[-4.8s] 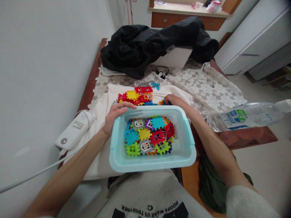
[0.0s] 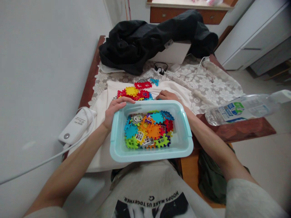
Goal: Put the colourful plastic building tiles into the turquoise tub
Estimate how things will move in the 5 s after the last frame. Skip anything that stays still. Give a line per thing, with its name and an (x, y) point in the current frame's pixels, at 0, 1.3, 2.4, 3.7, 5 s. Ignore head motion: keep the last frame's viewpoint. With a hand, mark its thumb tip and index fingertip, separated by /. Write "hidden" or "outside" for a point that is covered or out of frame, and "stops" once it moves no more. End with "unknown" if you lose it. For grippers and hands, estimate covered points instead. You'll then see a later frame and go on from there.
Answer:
bunch of blue and red tiles: (160, 98) (150, 117) stops
bunch of red, grey and blue tiles: (145, 84) (142, 84) (146, 81) (150, 77) (154, 66)
right hand: (158, 103)/(156, 102) (141, 84)/(141, 76) (140, 86)/(145, 77) (144, 83)/(148, 70) (147, 71)/(151, 63)

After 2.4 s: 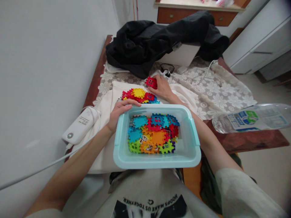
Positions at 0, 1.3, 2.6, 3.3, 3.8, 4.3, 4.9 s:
turquoise plastic tub: (157, 136) (157, 136) (156, 136) (157, 137) (158, 136) (157, 137) (152, 141)
bunch of red, grey and blue tiles: (151, 83) (156, 78) (161, 68) (146, 145) stops
right hand: (145, 88)/(150, 79) (150, 85)/(154, 72) (154, 73)/(158, 65) (150, 112)/(138, 107) (144, 105)/(139, 93) (155, 109)/(149, 100) (158, 108)/(154, 98)

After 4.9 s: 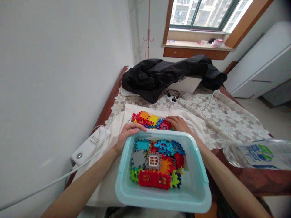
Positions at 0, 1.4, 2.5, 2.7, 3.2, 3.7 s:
small bunch of red and teal tiles: (166, 126) (173, 123) (169, 123) (170, 124) (174, 124) (178, 123)
right hand: (166, 130)/(163, 119) (168, 125)/(168, 120) (168, 128)/(165, 122) (168, 129)/(165, 123) (169, 126)/(171, 125) (172, 121)/(176, 126)

